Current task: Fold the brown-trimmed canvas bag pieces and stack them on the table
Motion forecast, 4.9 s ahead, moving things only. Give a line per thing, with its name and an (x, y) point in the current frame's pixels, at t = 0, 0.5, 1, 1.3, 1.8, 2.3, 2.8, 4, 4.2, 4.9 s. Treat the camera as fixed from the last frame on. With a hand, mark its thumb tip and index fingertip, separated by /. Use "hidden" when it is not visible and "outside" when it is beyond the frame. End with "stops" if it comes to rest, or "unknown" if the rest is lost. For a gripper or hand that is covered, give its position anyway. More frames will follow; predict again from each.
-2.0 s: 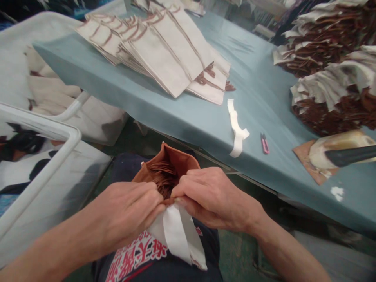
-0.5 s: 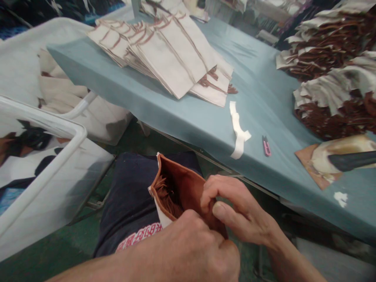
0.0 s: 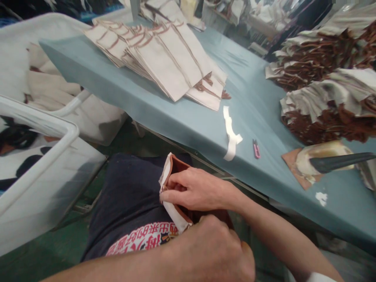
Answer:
cream canvas bag with brown lining: (183, 202) (186, 190) (182, 192) (171, 190) (176, 184) (178, 189) (173, 193) (164, 193) stops
left hand: (231, 256)/(223, 260) (178, 211)/(191, 183) (176, 171)/(180, 181) (167, 176)/(164, 192) (173, 175)/(171, 185) (172, 180)/(173, 193) (172, 180)/(168, 193) (162, 184)/(158, 196) (157, 183)/(152, 193) (161, 189)/(148, 198)
right hand: (162, 196)/(179, 202) (170, 191)/(182, 190) (170, 201)/(189, 200) (183, 192)/(188, 200) (196, 179)/(191, 185) (186, 189)/(190, 191) (178, 187)/(188, 190) (171, 185)/(176, 188) (168, 183)/(173, 186) (165, 186)/(173, 188)

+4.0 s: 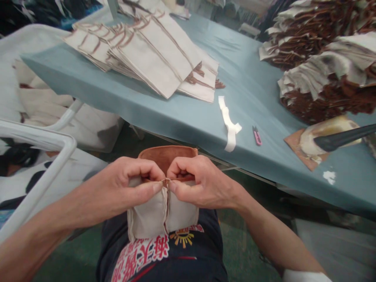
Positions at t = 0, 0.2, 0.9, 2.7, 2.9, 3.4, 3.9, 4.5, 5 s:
cream canvas bag with brown lining: (164, 194) (164, 194) (162, 194) (156, 194) (155, 196) (155, 195) (154, 200) (161, 194) (158, 199)
left hand: (161, 185)/(160, 198) (157, 185)/(153, 195) (161, 190)/(150, 200) (143, 185)/(155, 183) (144, 183)/(149, 195) (141, 186)/(143, 201) unknown
right hand: (171, 186)/(176, 188) (168, 184)/(173, 186) (165, 188)/(173, 188) (162, 191)/(162, 189) (162, 190)/(164, 190) (161, 195)/(167, 193) (165, 199)/(169, 195) (172, 206)/(171, 205) (172, 196)/(181, 185)

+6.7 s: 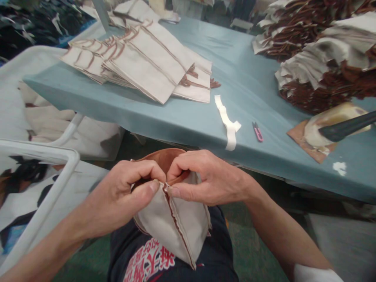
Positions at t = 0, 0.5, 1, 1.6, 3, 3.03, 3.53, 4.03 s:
cream canvas bag with brown lining: (172, 207) (167, 211) (164, 214) (158, 213) (155, 212) stops
left hand: (157, 180)/(160, 197) (153, 185)/(157, 205) (152, 193)/(154, 210) (155, 195)/(150, 208) (146, 197)/(139, 209) (145, 197)/(139, 208) (139, 191)/(141, 202) (140, 191)/(143, 203)
right hand: (167, 192)/(177, 193) (168, 189)/(174, 193) (164, 200)/(175, 192) (159, 199)/(165, 201) (159, 194)/(159, 201) (159, 193)/(159, 200) (157, 195)/(158, 193) (156, 192)/(158, 196)

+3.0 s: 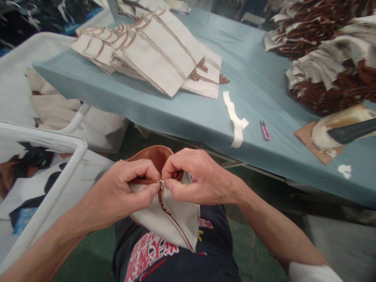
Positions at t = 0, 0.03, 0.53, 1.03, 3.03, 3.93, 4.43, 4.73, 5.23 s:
left hand: (156, 185)/(149, 195) (155, 184)/(149, 194) (150, 178)/(152, 188) (151, 178)/(153, 190) unknown
right hand: (169, 182)/(170, 188) (169, 181)/(169, 187) (166, 183)/(167, 181) (166, 180)/(168, 183) (167, 187)/(169, 187) (171, 179)/(172, 185) (172, 179)/(170, 191) (171, 178)/(173, 196) (170, 180)/(171, 182)

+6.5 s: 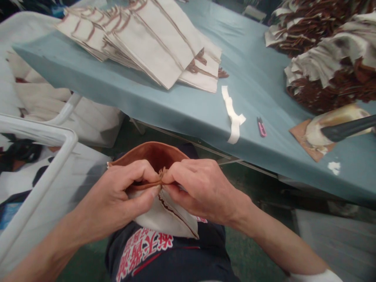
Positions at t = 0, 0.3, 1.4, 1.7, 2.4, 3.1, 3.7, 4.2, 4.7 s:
cream canvas bag with brown lining: (161, 190) (160, 189) (157, 179) (159, 180) (161, 194) (162, 190) (151, 188) (136, 187) (156, 185)
left hand: (151, 182)/(149, 197) (149, 189)/(146, 203) (151, 175)/(159, 181) (152, 177)/(157, 185) (132, 127)/(140, 176) (145, 157)/(128, 175) (130, 160)/(111, 179) (141, 164)/(121, 180) (134, 154)/(131, 176)
right hand: (168, 177)/(169, 191) (169, 185)/(171, 201) (169, 176)/(167, 179) (164, 177)/(169, 179) (189, 154)/(203, 163) (192, 149)/(207, 161) (181, 145)/(182, 159) (139, 157)/(159, 168) (181, 140)/(195, 154)

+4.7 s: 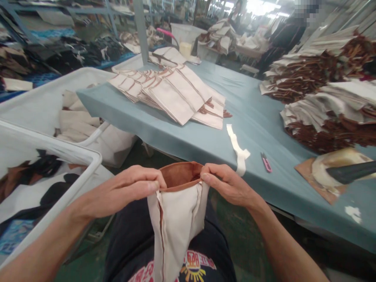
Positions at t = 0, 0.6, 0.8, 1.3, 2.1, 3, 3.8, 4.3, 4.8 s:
cream canvas bag with brown lining: (176, 213) (176, 221) (174, 222) (192, 211) (196, 221) (188, 227) (185, 228) (188, 222) (189, 222)
left hand: (166, 184)/(156, 202) (171, 196)/(165, 205) (171, 196)/(168, 207) (192, 178)/(184, 199) (191, 194)/(190, 209) (172, 195)/(171, 206) (173, 194)/(170, 207) (160, 201)/(185, 199) (173, 203)/(181, 196)
right hand: (198, 173)/(208, 186) (169, 207)/(182, 197) (166, 207)/(183, 202) (192, 186)/(198, 190) (193, 195)/(199, 199) (188, 194)/(187, 203) (186, 196)/(194, 199) (186, 204)/(190, 205) (192, 205)/(196, 210)

